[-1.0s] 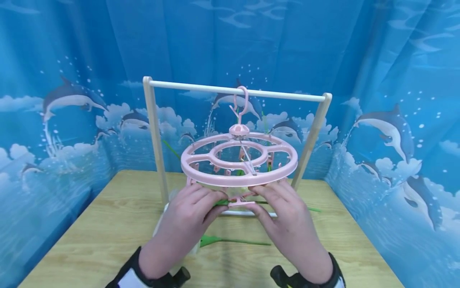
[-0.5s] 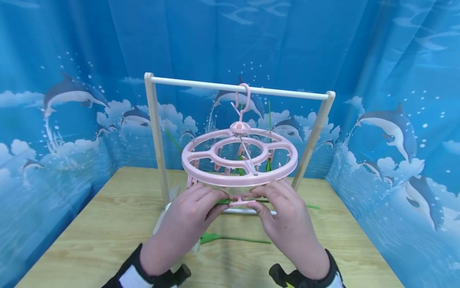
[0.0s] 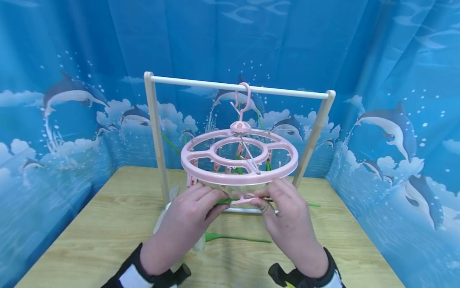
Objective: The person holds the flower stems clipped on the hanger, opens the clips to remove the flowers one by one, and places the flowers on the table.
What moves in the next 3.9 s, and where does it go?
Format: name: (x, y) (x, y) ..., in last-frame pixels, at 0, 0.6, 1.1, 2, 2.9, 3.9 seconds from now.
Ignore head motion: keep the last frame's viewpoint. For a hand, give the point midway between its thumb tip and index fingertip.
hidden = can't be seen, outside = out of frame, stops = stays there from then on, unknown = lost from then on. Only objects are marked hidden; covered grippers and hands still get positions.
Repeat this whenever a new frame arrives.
tulip with long green stem: (224, 202) (225, 203) (226, 206) (224, 221) (223, 225) (222, 224)
left hand: (228, 205) (228, 208) (229, 211) (222, 225) (219, 225) (218, 226)
right hand: (251, 198) (245, 198) (256, 207) (250, 221) (245, 226) (241, 223)

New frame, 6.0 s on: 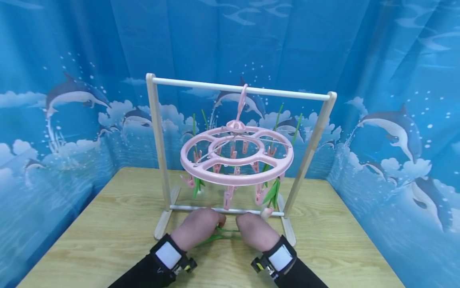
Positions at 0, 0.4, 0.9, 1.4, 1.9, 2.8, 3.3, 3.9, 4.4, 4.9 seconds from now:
left hand: (218, 229) (219, 231) (218, 232) (215, 232) (215, 233) (218, 234) (222, 229) (224, 221) (210, 182) (215, 184)
right hand: (239, 228) (240, 230) (240, 232) (238, 233) (239, 231) (239, 231) (229, 232) (227, 219) (253, 182) (245, 185)

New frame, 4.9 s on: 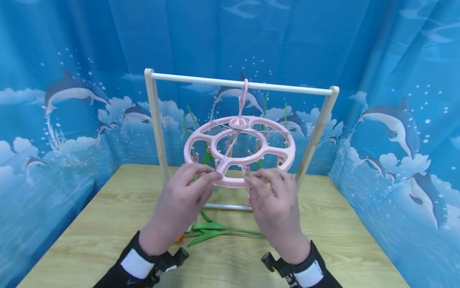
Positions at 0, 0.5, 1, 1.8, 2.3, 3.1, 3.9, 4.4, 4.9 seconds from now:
left hand: (217, 181) (217, 178) (218, 179) (214, 177) (213, 177) (215, 177) (217, 179) (213, 185) (204, 178)

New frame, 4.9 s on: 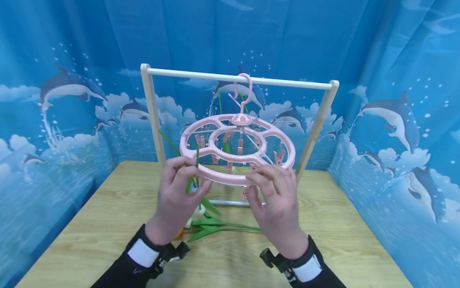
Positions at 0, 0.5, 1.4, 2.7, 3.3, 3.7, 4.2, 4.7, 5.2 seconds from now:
left hand: (202, 175) (209, 176) (206, 173) (225, 180) (212, 174) (214, 175) (215, 176) (210, 175) (215, 177)

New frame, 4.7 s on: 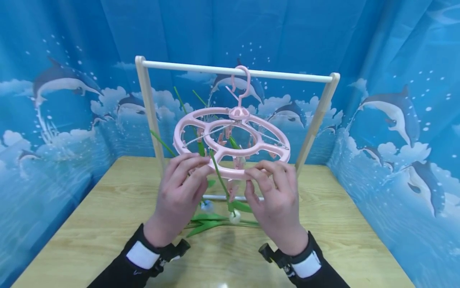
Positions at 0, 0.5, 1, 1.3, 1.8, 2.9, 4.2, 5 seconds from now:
pink round clip hanger: (232, 140) (232, 140) (237, 139) (235, 139) (236, 139) (240, 142) stops
white tulip with green stem: (229, 199) (229, 199) (229, 199) (232, 200) (225, 203) (217, 190) stops
left hand: (208, 171) (213, 174) (225, 204) (229, 202) (229, 201) (221, 190) stops
right hand: (247, 176) (247, 176) (250, 174) (247, 175) (247, 175) (265, 200) (243, 183) (261, 187)

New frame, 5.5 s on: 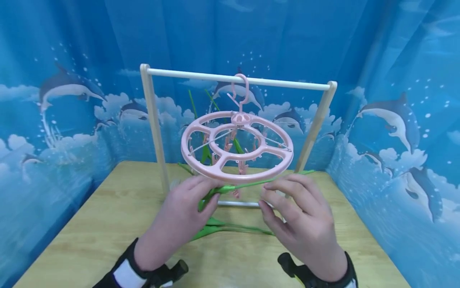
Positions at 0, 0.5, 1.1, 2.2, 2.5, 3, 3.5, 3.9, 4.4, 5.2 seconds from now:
white tulip with green stem: (226, 189) (221, 184) (221, 187) (221, 193) (220, 196) (220, 199) (219, 200) (221, 203) stops
left hand: (223, 190) (211, 185) (209, 189) (208, 195) (208, 197) (207, 201) (208, 200) (207, 202) (209, 203) (210, 204)
right hand: (260, 199) (258, 183) (253, 190) (254, 194) (251, 196) (246, 199) (246, 202) stops

